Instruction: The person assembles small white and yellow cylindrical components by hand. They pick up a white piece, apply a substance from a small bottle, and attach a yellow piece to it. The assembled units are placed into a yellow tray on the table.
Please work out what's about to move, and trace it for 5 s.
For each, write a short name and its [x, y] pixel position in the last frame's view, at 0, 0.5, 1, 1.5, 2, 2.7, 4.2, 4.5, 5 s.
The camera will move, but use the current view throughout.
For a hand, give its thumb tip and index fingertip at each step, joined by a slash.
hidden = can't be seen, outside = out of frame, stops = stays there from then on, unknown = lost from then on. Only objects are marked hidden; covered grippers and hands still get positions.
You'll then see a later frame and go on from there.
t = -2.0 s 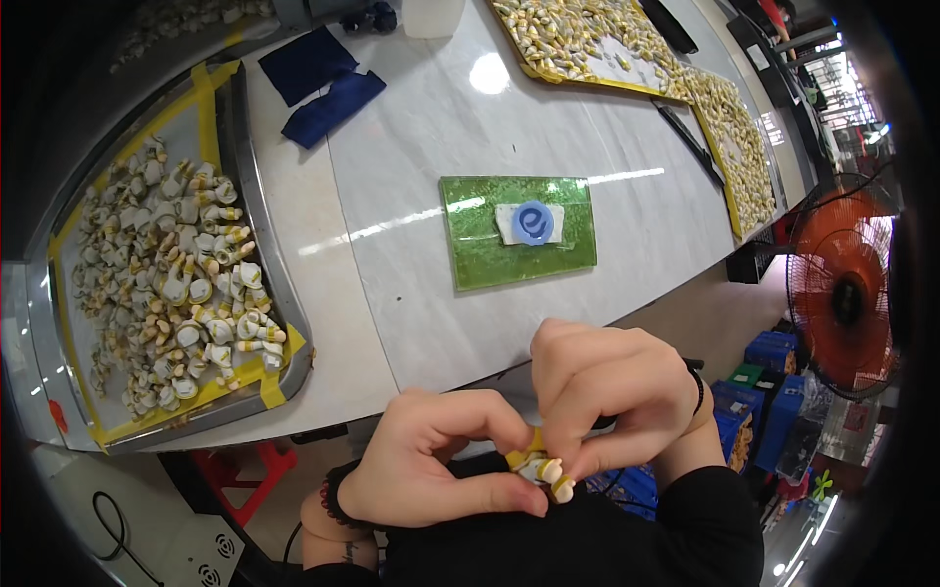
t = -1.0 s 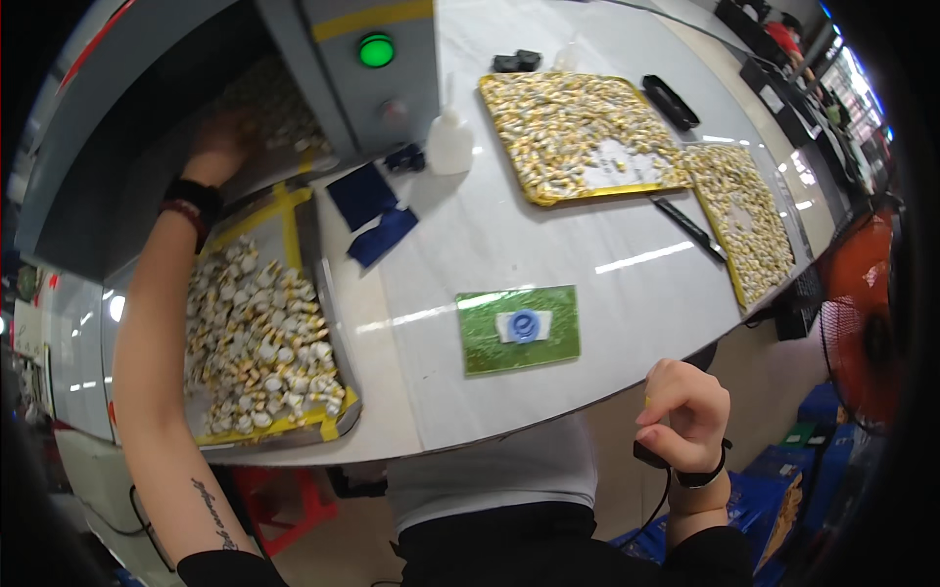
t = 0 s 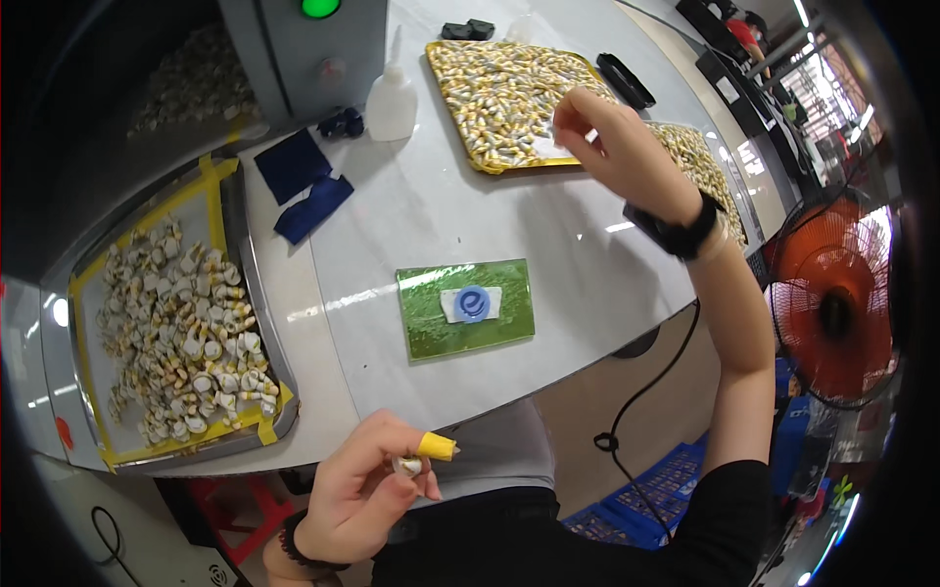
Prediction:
white and yellow figurine body: [408, 467] [380, 461] [407, 453] [453, 460] [463, 470] [471, 464] [373, 438] [372, 441] [400, 465]
small white and yellow limb piece: hidden hidden hidden [442, 447] [464, 457] [492, 468] [381, 446] [381, 449] [422, 482]
small white and yellow limb piece: hidden hidden hidden hidden hidden hidden [492, 288] [486, 303] [475, 328]
left hand: [407, 476]/[436, 451] [364, 486]/[394, 421] [376, 466]/[426, 430] [422, 446]/[468, 459] [431, 454]/[476, 466] [487, 482]/[466, 438] [355, 460]/[384, 410] [361, 459]/[380, 417] [424, 498]/[402, 438]
right hand: [563, 136]/[565, 132] [519, 296]/[503, 285] [515, 310]/[494, 303] [478, 429]/[459, 421] [473, 438]/[459, 439] [529, 469]/[508, 464] [517, 298]/[511, 287] [523, 305]/[519, 295] [506, 329]/[498, 324]

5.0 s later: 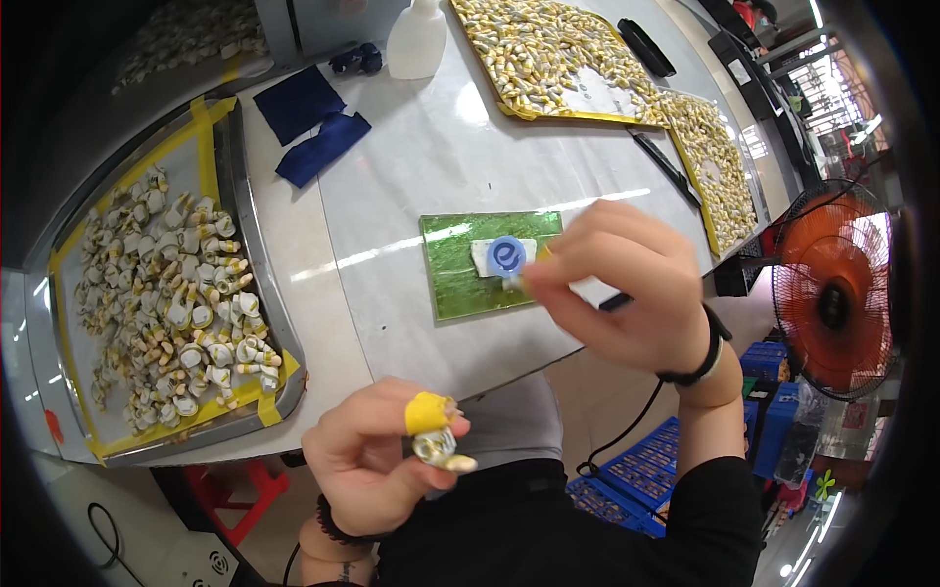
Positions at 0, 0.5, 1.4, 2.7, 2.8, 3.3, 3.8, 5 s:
white and yellow figurine body: [433, 446] [476, 475] [478, 459] hidden hidden hidden hidden hidden
small white and yellow limb piece: [460, 464] [510, 489] [508, 484] hidden hidden hidden hidden hidden
small white and yellow limb piece: [514, 283] [502, 462] [502, 458] hidden hidden hidden hidden hidden
left hand: [464, 483]/[434, 414] [510, 484]/[476, 451] [511, 463]/[464, 438] [152, 366]/[144, 328] [112, 247]/[115, 198] [157, 76]/[159, 59] outside/[446, 573] [421, 514]/[434, 449]
right hand: [546, 285]/[544, 278] [521, 456]/[525, 449] [518, 452]/[521, 443] [563, 479]/[534, 416] [566, 469]/[541, 411] [630, 396]/[633, 364] [626, 85]/[617, 74] [544, 262]/[536, 254]

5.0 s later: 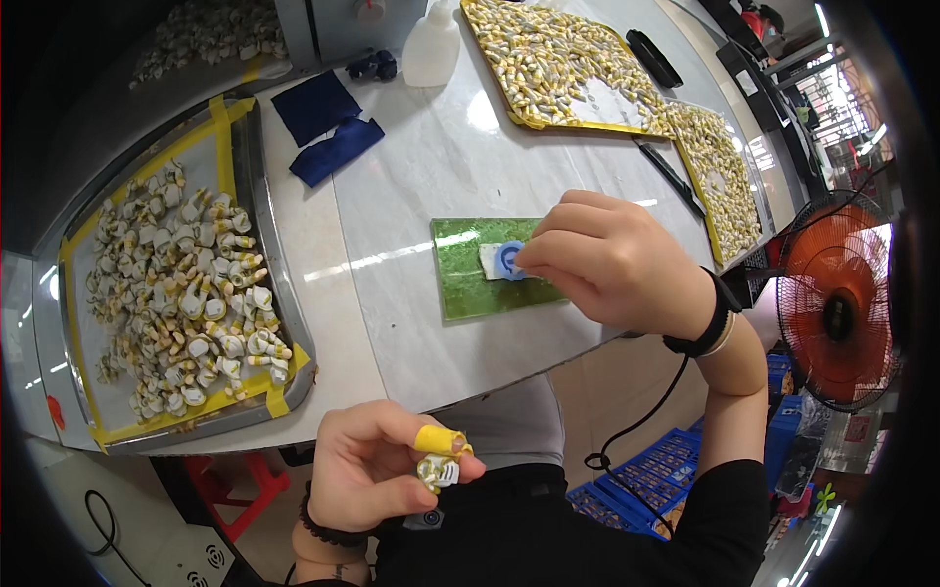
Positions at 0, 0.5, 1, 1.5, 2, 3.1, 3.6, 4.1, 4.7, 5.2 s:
white and yellow figurine body: [438, 471] [467, 449] [491, 450] [480, 449] [437, 428] [453, 415] [455, 417] [446, 422] [490, 464] [506, 472]
small white and yellow limb piece: hidden [495, 426] [499, 444] [503, 460] [464, 439] [481, 423] [485, 427] [475, 431] [526, 473] [539, 479]
small white and yellow limb piece: hidden hidden hidden hidden hidden [597, 263] [529, 260] [528, 327] [521, 441] [521, 449]
left hand: [421, 508]/[436, 446] [425, 444]/[473, 440] [462, 421]/[493, 442] [494, 484]/[475, 425] [469, 449]/[434, 405] [472, 439]/[451, 394] [482, 451]/[447, 393] [469, 455]/[435, 389] [514, 473]/[489, 439] [521, 479]/[491, 454]
right hand: [547, 267]/[540, 259] [527, 393]/[521, 387] [519, 420]/[509, 420] [544, 444]/[533, 443] [716, 281]/[729, 256] [609, 261]/[602, 247] [553, 260]/[555, 252] [554, 265]/[550, 258] [539, 429]/[537, 420] [534, 443]/[540, 437]

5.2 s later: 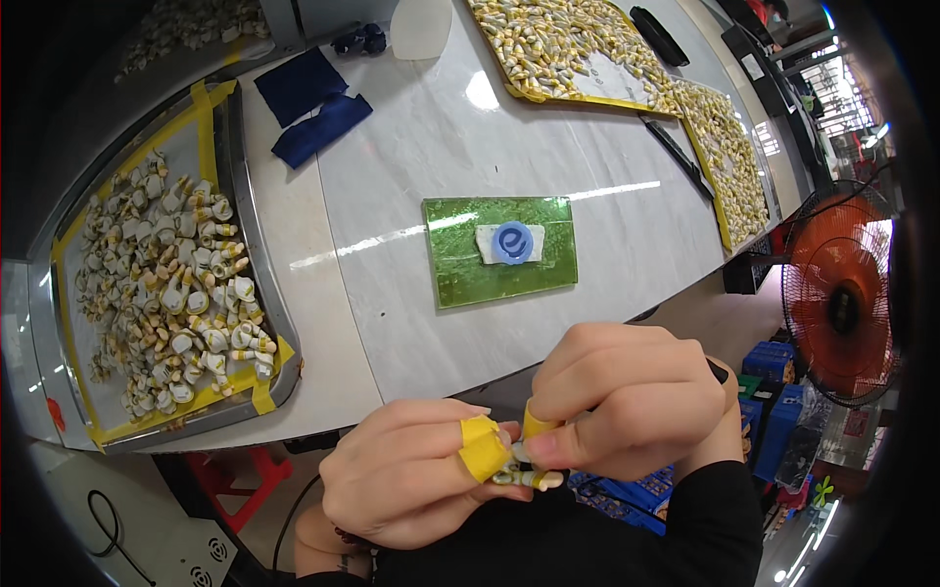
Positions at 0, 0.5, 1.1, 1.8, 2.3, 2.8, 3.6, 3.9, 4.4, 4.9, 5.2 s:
translucent white glue bottle: [420, 25] [420, 25] [420, 25] [420, 25] [420, 25] [420, 25] outside [649, 211] [635, 281] [633, 274] [632, 272]
white and yellow figurine body: [507, 471] [514, 461] [506, 453] [523, 457] [480, 496] hidden hidden hidden hidden hidden hidden
small white and yellow limb piece: [542, 478] [549, 473] [521, 469] [539, 473] hidden hidden hidden hidden hidden hidden hidden
small white and yellow limb piece: [523, 451] [533, 444] [499, 448] [521, 450] hidden hidden hidden hidden hidden hidden hidden
left hand: [522, 477]/[490, 453] [540, 463]/[506, 432] [511, 468]/[507, 430] [518, 478]/[524, 440] [464, 495]/[458, 467] [82, 352]/[67, 313] [168, 81]/[170, 50] [209, 54]/[196, 29] [208, 53]/[191, 28] [177, 46]/[176, 40] [107, 109]/[93, 148]
right hand: [537, 444]/[543, 439] [544, 436]/[552, 428] [530, 468]/[536, 441] [544, 493]/[549, 451] [589, 468]/[582, 419] outside [439, 30]/[480, 20] [641, 248]/[627, 191] [622, 315]/[637, 277] [623, 305]/[649, 272] [624, 305]/[649, 271]

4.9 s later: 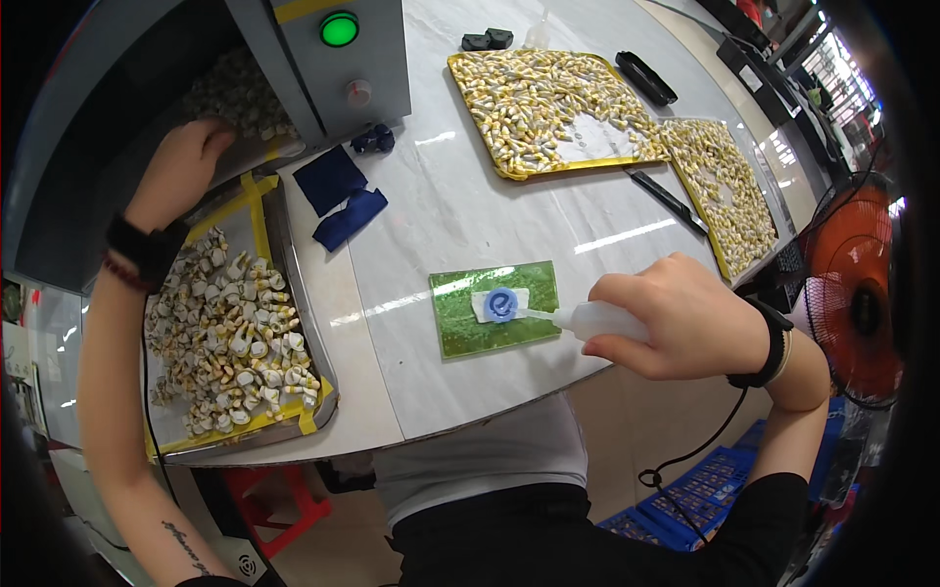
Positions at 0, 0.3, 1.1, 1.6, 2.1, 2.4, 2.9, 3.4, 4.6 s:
translucent white glue bottle: [602, 321] [602, 320] [607, 316] [450, 113] [425, 117] stops
white and yellow figurine body: hidden hidden [337, 522] [420, 484] [398, 476] [411, 457] [429, 481] [410, 446] [486, 480]
small white and yellow limb piece: hidden hidden hidden hidden hidden [545, 118] [521, 295] hidden hidden
left hand: [225, 136]/[223, 129] [186, 206]/[175, 230] [341, 533]/[364, 534] [426, 495]/[455, 481] [371, 490]/[435, 466] [381, 469]/[445, 440] [428, 508]/[448, 457] [392, 467]/[429, 423] [458, 462]/[514, 472]
right hand: [599, 348]/[626, 317] [601, 348]/[626, 316] [603, 344]/[614, 311] [460, 121]/[484, 106] [544, 152]/[542, 144] [553, 126]/[543, 119] [559, 297]/[538, 290] [550, 306]/[532, 301] [493, 448]/[485, 442]

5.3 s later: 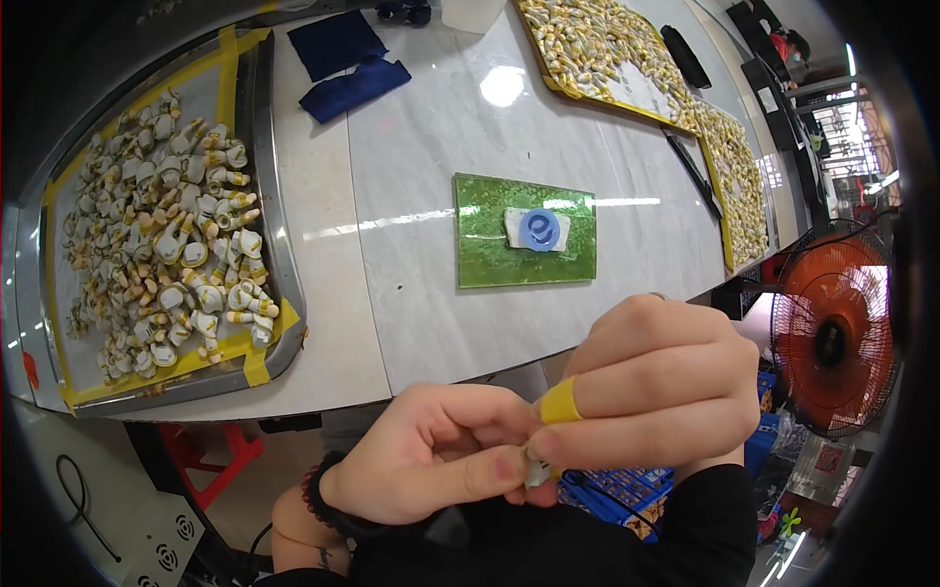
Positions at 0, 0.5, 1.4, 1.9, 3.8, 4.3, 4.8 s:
white and yellow figurine body: [535, 468] [519, 455] [423, 471] [441, 494] [502, 468] [506, 454] [514, 468]
small white and yellow limb piece: hidden [548, 468] [438, 488] [469, 514] [537, 480] [535, 482] [535, 489]
small white and yellow limb piece: hidden hidden hidden [573, 251] [524, 452] [532, 455] [516, 478]
left hand: [521, 461]/[557, 437] [525, 480]/[519, 416] [451, 498]/[436, 442] [462, 526]/[453, 460] [517, 475]/[497, 445] [525, 456]/[502, 429] [515, 485]/[512, 437]
right hand: [570, 449]/[555, 441] [592, 447]/[571, 471] [732, 170]/[733, 161] [614, 254]/[605, 239] [528, 452]/[556, 448] [542, 458]/[555, 445] [546, 472]/[548, 455]

